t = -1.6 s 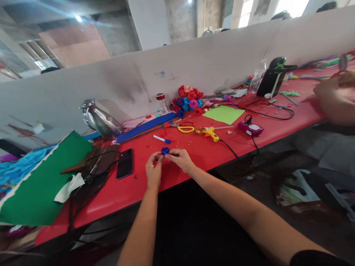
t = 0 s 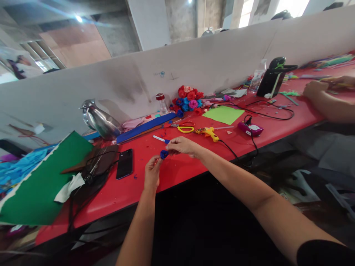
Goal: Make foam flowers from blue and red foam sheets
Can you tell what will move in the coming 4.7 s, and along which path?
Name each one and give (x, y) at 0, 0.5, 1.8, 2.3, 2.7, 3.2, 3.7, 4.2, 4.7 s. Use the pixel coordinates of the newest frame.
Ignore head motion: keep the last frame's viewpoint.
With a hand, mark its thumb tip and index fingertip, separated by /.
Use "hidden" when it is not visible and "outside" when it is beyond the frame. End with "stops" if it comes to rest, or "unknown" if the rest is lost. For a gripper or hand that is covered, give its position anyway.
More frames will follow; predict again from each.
blue foam flower: (164, 154) (164, 155) (165, 154) (166, 156) (167, 157) (168, 159) (169, 161) (169, 163) (170, 163)
left hand: (163, 158)/(162, 158) (162, 158)/(162, 159) (162, 158)/(163, 158) (165, 160)/(165, 159) (165, 160)/(166, 160) (164, 161)/(165, 161) (165, 162)/(167, 162) stops
right hand: (165, 149)/(167, 152) (167, 152)/(168, 154) (169, 156)/(170, 157) (166, 151)/(166, 154) (166, 152)/(167, 154) (166, 152)/(164, 154) (166, 156)/(165, 157) (165, 159)/(165, 160) (162, 156)/(165, 158)

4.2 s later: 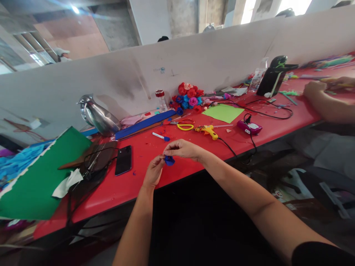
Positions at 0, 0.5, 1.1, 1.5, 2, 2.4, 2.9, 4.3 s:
right hand: (164, 155)/(164, 157) (161, 152)/(164, 155) (165, 153)/(168, 156) (169, 156)/(168, 155) (169, 157)/(170, 156) (169, 156)/(169, 155) (170, 150)/(172, 150) (171, 154)/(170, 156)

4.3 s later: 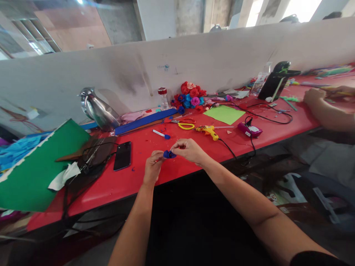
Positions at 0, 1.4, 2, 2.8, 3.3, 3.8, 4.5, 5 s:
blue foam flower: (169, 154) (165, 149) (164, 151) (163, 151) (163, 150) stops
right hand: (172, 151)/(170, 154) (174, 150)/(173, 152) (167, 155)/(167, 155) (165, 156)/(165, 156) (165, 157)/(164, 157) (164, 156)/(163, 156) (165, 155)/(162, 157) (166, 154)/(165, 157)

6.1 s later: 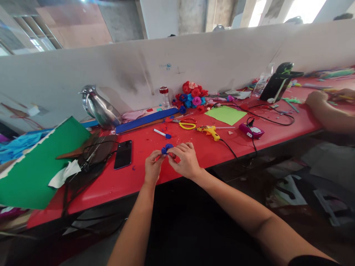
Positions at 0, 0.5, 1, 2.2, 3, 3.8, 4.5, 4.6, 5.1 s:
left hand: (167, 155)/(167, 154) (167, 155)/(167, 155) (165, 153)/(165, 153) (165, 150)/(166, 154) (165, 149)/(166, 153) (163, 151)/(163, 153) (162, 149)/(162, 149) stops
right hand: (170, 155)/(168, 154) (170, 154)/(172, 156) (165, 156)/(165, 153) (169, 146)/(166, 147) stops

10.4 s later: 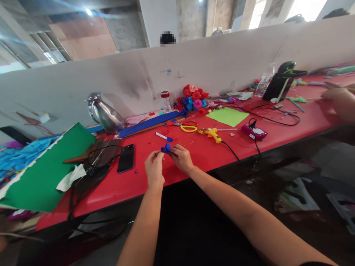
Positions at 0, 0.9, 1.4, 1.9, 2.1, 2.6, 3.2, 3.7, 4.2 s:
left hand: (164, 152)/(163, 154) (162, 151)/(162, 154) (166, 148)/(166, 150) (167, 152)/(167, 151) (170, 150)/(168, 149) (171, 155)/(174, 154) (169, 151)/(166, 151) (169, 152)/(169, 151) (169, 156)/(168, 156)

